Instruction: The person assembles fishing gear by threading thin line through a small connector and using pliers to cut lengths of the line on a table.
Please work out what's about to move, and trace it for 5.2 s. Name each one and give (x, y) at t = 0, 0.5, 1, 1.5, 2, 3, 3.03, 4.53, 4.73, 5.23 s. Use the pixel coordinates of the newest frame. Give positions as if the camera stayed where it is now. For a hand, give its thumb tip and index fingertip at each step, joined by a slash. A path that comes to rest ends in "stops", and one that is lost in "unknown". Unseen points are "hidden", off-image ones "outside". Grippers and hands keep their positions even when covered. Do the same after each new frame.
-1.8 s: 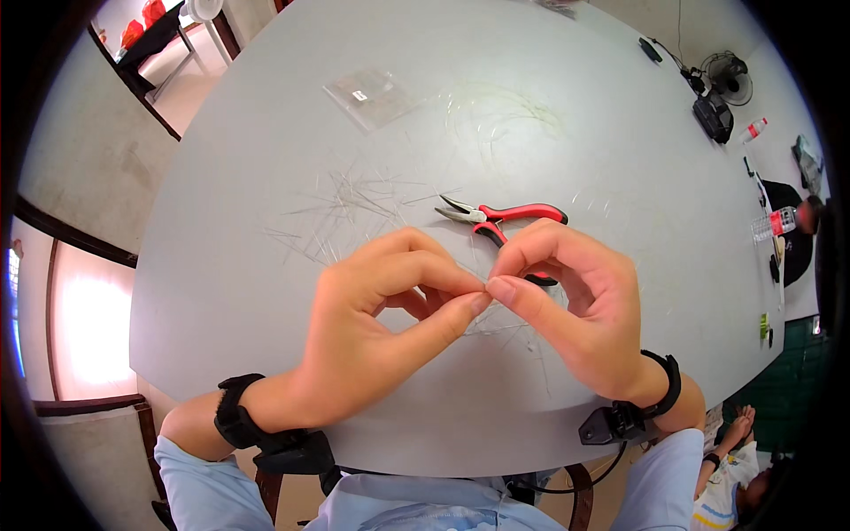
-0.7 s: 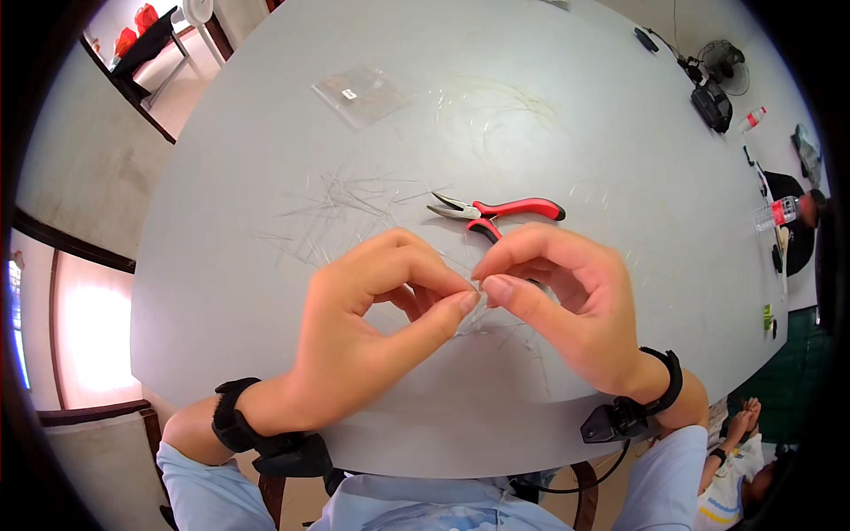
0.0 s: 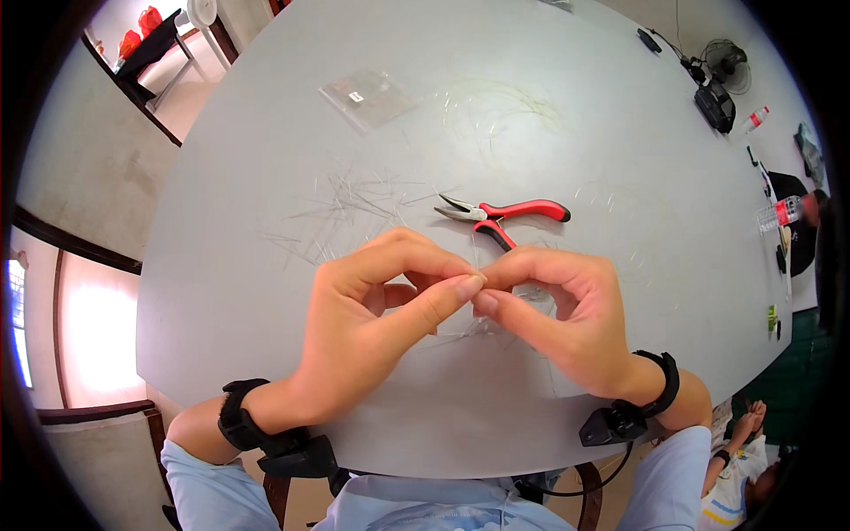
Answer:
thin clear fishing line piece: (475, 271) (477, 271) (477, 270) (484, 289) (517, 282) (638, 231) (638, 234) hidden hidden hidden
left hand: (455, 284)/(465, 286) (456, 286)/(468, 285) (459, 284)/(470, 283) (458, 287)/(465, 285) (468, 302)/(479, 288) (436, 265)/(437, 257) (435, 264)/(436, 256) (457, 290)/(458, 283) (455, 286)/(458, 279) (442, 261)/(448, 246)
right hand: (487, 303)/(473, 290) (486, 301)/(471, 293) (486, 299)/(472, 291) (491, 290)/(488, 295) (529, 257)/(519, 272) (636, 170)/(644, 201) (635, 171)/(642, 203) (494, 292)/(497, 287) (505, 287)/(496, 288) (511, 273)/(501, 280)

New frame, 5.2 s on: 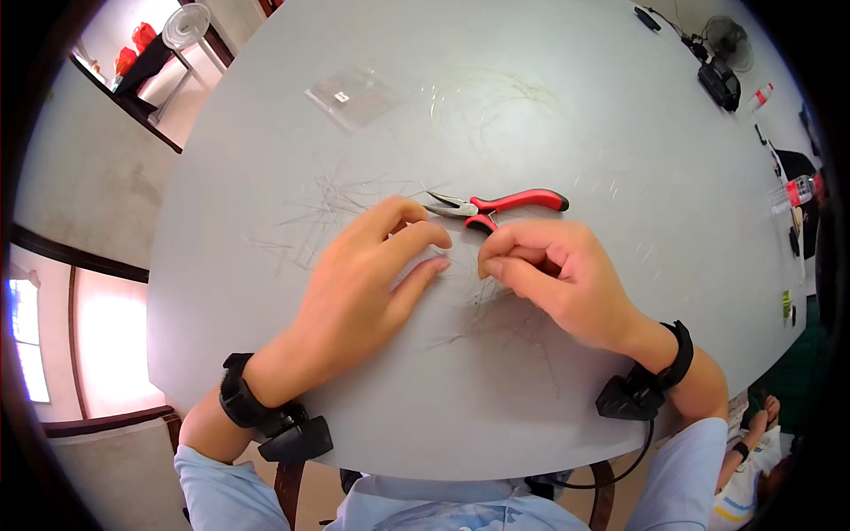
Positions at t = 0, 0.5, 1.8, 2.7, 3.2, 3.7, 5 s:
thin clear fishing line piece: (481, 279) (481, 270) (470, 296) stops
left hand: (431, 260)/(435, 244) (433, 261)/(428, 255) (438, 295)/(449, 286) (437, 295)/(444, 290) (435, 293)/(446, 282) (443, 293)/(453, 293) (444, 302)/(448, 293)
right hand: (502, 269)/(493, 276) (499, 256)/(488, 265) (489, 297)/(485, 297) (496, 292)/(485, 294) (497, 291)/(491, 290) (499, 292)/(493, 293) (496, 296)/(490, 299)

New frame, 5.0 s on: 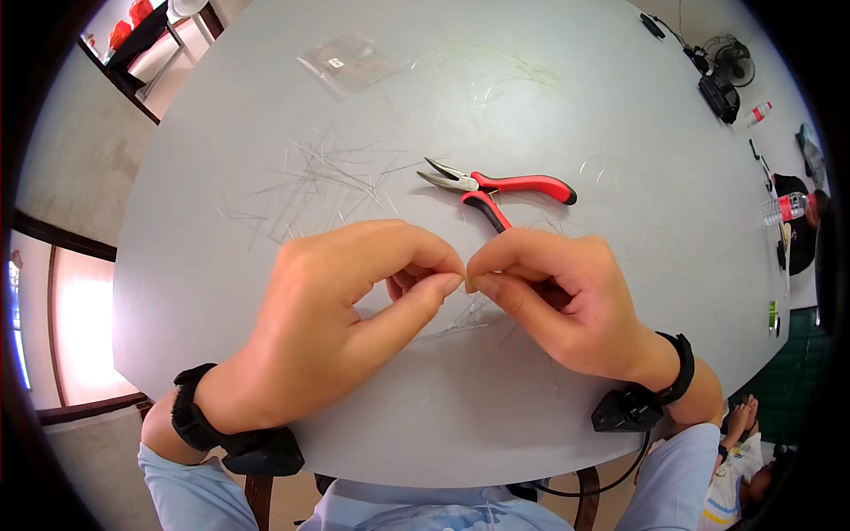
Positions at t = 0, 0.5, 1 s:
left hand: (438, 285)/(443, 274) (440, 271)/(451, 245) (448, 268)/(452, 232)

